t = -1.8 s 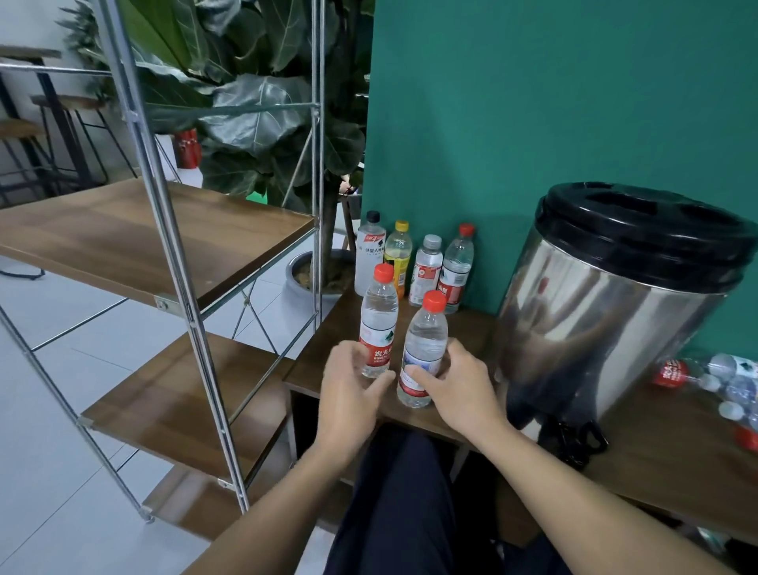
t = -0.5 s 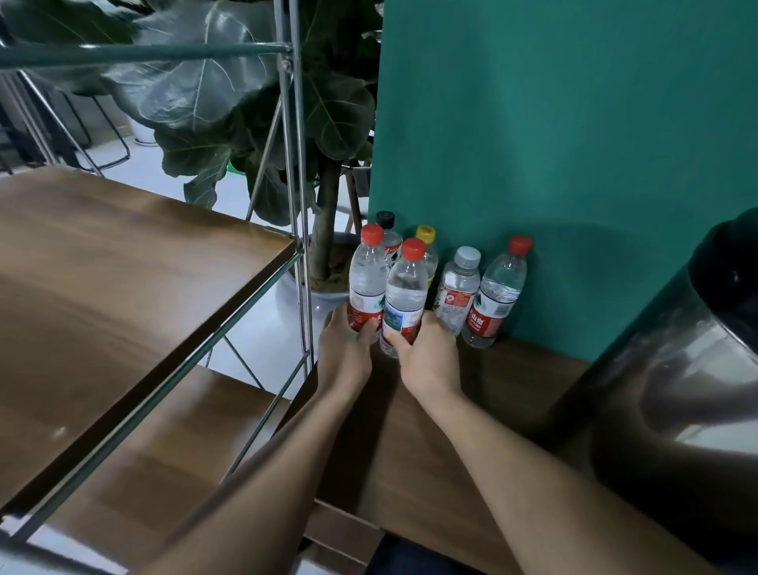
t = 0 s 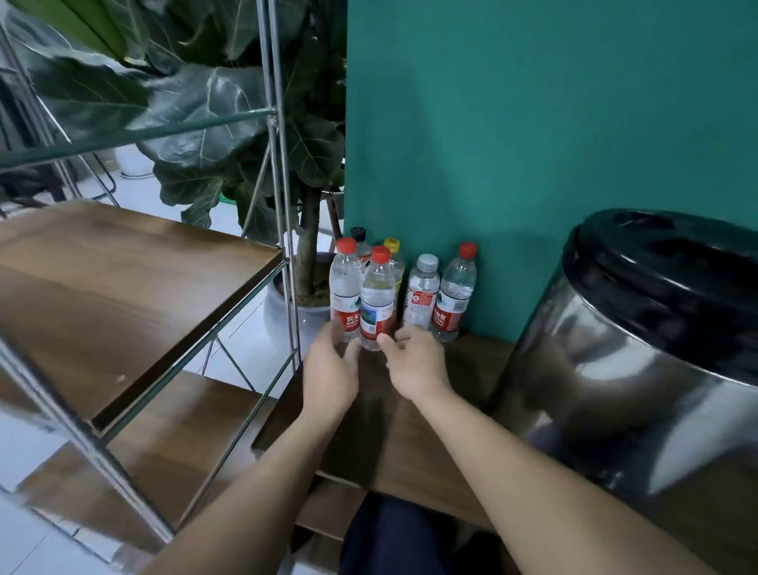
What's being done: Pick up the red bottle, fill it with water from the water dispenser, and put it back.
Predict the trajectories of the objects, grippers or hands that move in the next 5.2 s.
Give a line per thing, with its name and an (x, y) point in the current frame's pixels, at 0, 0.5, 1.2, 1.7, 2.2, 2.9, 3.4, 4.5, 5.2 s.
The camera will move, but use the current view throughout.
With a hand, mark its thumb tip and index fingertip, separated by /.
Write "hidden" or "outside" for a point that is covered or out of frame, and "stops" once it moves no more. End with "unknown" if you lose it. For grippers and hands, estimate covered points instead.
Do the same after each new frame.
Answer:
clear bottle with red and white label: (723, 424) (723, 424) (723, 424) (683, 402) (702, 412) outside outside outside outside
red bottle cap: hidden hidden hidden (614, 383) (652, 354) outside hidden (669, 551) hidden
black dispenser tap lever: (634, 557) (634, 557) (634, 557) (634, 557) (634, 557) (634, 557) (634, 557) (634, 557) (629, 540)
left hand: (358, 336)/(351, 317) (674, 457)/(712, 454) (750, 490)/(698, 448) (677, 429)/(614, 398) (696, 413)/(651, 387) outside outside outside outside
right hand: (383, 334)/(389, 342) (713, 453)/(679, 455) outside (685, 418)/(687, 381) (698, 427)/(698, 391) outside outside (664, 562)/(667, 551) (689, 559)/outside

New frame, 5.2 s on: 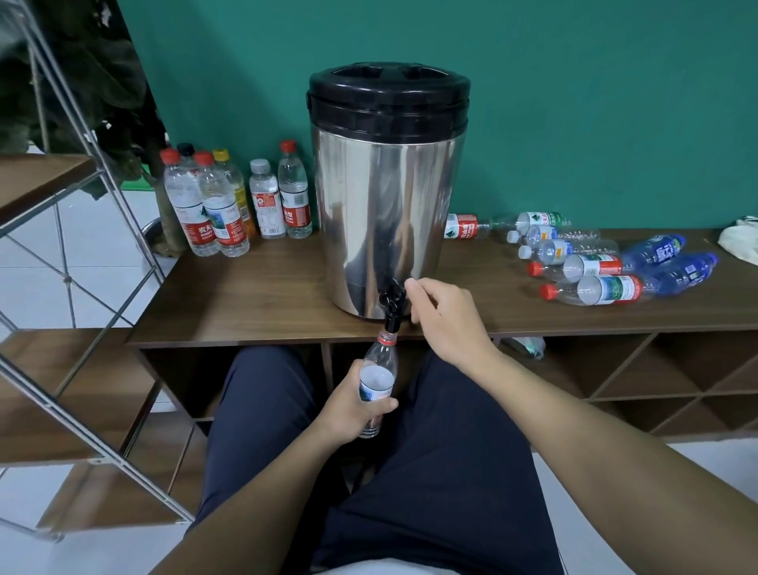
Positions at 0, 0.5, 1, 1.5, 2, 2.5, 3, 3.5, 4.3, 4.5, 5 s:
black dispenser tap lever: (394, 293) (405, 296) (412, 300) stops
right hand: (414, 281)/(419, 318) (415, 283)/(408, 307) (402, 325)/(397, 343) (371, 386)/(381, 361) (370, 388)/(384, 364) stops

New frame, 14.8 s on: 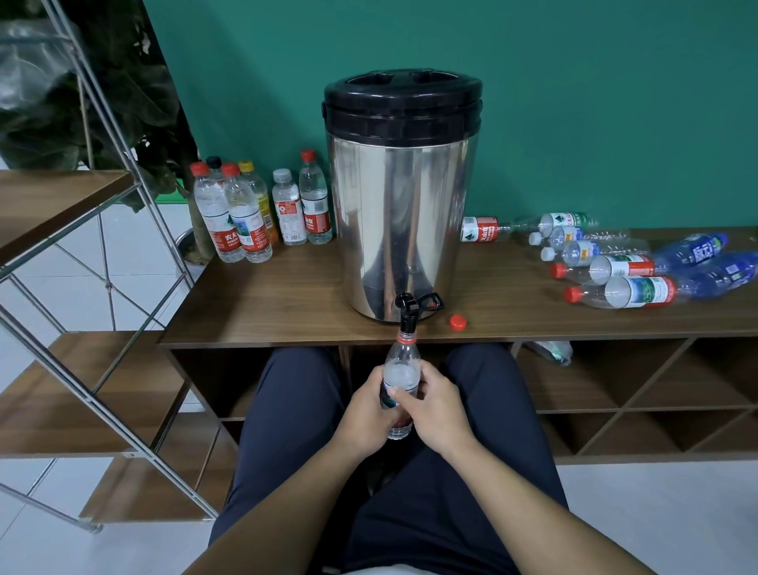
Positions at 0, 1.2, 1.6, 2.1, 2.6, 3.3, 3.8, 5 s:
black dispenser tap lever: (429, 302) (429, 302) (429, 302) (429, 302) (421, 302) (427, 300) (428, 301) (406, 300)
left hand: (402, 409)/(404, 371) (404, 408)/(403, 372) (408, 405)/(405, 371) stops
right hand: (390, 390)/(396, 370) (393, 391)/(398, 367) (391, 386)/(398, 364) (423, 326)/(423, 320) (427, 295)/(436, 325) (418, 296)/(411, 302) (423, 298)/(415, 304) (452, 327)/(462, 308)

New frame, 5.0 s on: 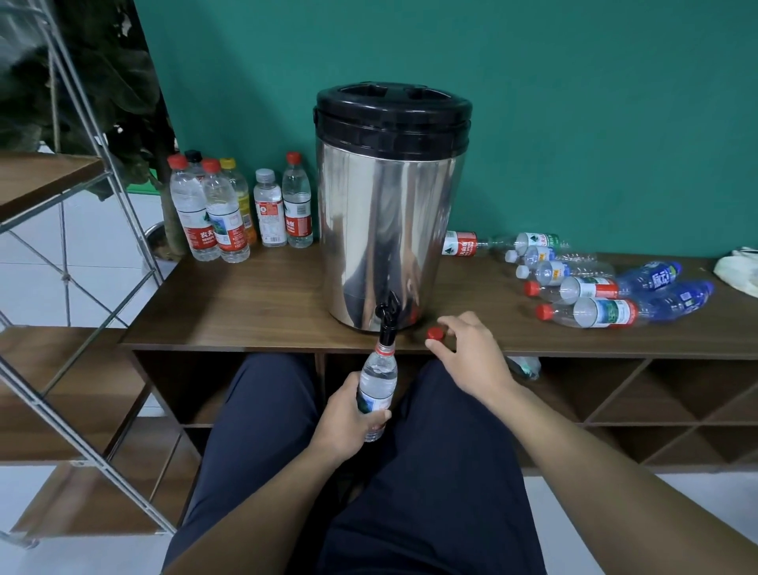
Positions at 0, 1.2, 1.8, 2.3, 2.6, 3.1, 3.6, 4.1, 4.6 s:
clear bottle with red and white label: (377, 390) (376, 397) (309, 354) (243, 303) (210, 278) (207, 269) (216, 282) stops
red bottle cap: (435, 334) (394, 356) (300, 295) (226, 234) (198, 216) (190, 212) (184, 208) (184, 208) hidden
left hand: (388, 415)/(378, 389) (385, 427)/(381, 386) (318, 386)/(309, 345) (255, 328)/(236, 285) (229, 297)/(210, 266) (219, 283)/(201, 251) (244, 283)/(236, 269) (481, 263)/(492, 266) (469, 255)/(458, 245)
right hand: (430, 340)/(440, 320) (398, 356)/(384, 350) (286, 309)/(279, 276) (187, 237)/(240, 245) (166, 255)/(192, 238) (195, 276)/(199, 249) (259, 284)/(264, 258) (497, 251)/(486, 259) (477, 245)/(480, 234)

